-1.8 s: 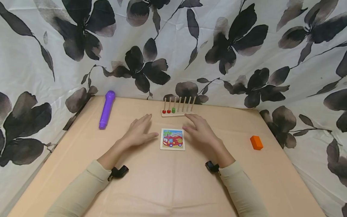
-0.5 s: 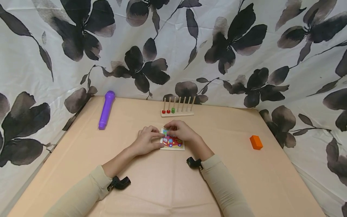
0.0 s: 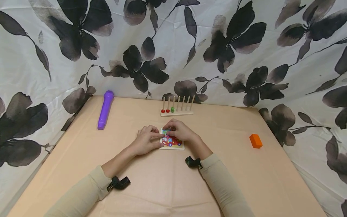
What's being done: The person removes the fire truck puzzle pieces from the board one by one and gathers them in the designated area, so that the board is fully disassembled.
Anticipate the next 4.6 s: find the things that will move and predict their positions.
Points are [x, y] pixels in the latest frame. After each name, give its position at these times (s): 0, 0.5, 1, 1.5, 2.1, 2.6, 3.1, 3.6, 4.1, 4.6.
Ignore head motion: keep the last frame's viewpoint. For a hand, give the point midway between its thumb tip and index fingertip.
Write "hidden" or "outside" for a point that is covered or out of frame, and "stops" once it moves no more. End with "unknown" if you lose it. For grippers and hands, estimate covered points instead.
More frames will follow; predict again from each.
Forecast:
light blue and green puzzle piece: [165, 132] [165, 132] [165, 132] [165, 132] [165, 132] [165, 131] [166, 130] [171, 127] [182, 125] [190, 126]
right hand: [163, 132] [163, 132] [162, 133] [163, 133] [163, 132] [163, 131] [164, 128] [169, 125] [181, 123] [189, 123]

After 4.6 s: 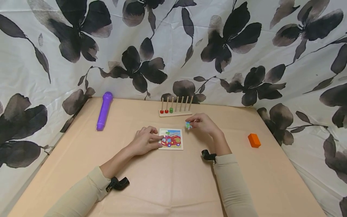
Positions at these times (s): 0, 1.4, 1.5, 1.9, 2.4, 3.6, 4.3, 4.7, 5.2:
light blue and green puzzle piece: [188, 125] [193, 128] [193, 128] [194, 130] [195, 129] hidden hidden [196, 128] [196, 128]
right hand: [187, 123] [194, 127] [194, 127] [194, 128] [195, 127] [182, 122] [171, 128] [167, 132] [166, 134]

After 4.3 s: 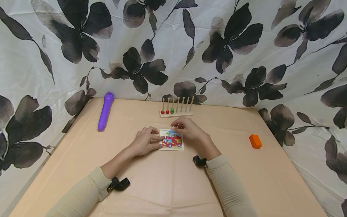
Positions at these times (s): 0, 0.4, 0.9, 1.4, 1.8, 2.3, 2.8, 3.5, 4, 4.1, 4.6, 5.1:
right hand: [171, 129] [168, 132] [167, 134] [166, 135] [166, 135] [166, 135] [166, 135] [167, 134] [167, 133] [168, 132] [169, 130] [171, 128]

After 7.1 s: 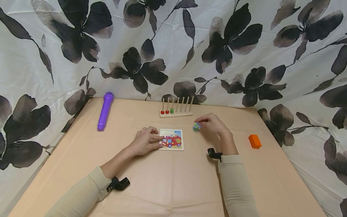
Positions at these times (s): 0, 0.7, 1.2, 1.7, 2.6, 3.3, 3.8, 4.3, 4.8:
blue puzzle piece with green tab: [197, 126] [202, 128] [204, 129] stops
right hand: [196, 123] [201, 125] [204, 127] [203, 127] [203, 127] [198, 122] [188, 123] [182, 126] [178, 130]

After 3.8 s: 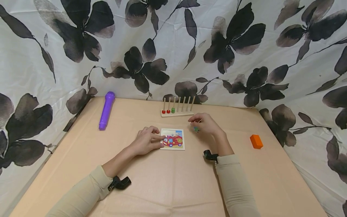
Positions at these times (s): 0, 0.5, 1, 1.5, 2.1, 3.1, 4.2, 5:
right hand: [189, 123] [183, 126] [179, 130] [176, 133] [175, 136] [176, 139] [175, 134] [177, 131]

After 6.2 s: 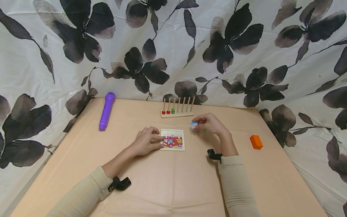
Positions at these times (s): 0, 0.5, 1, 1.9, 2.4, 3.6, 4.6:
blue puzzle piece with red edge: [194, 125] [202, 125] [207, 126] [215, 128] [218, 129] stops
right hand: [193, 125] [201, 124] [207, 125] [216, 128] [218, 129] [219, 131] [218, 127]

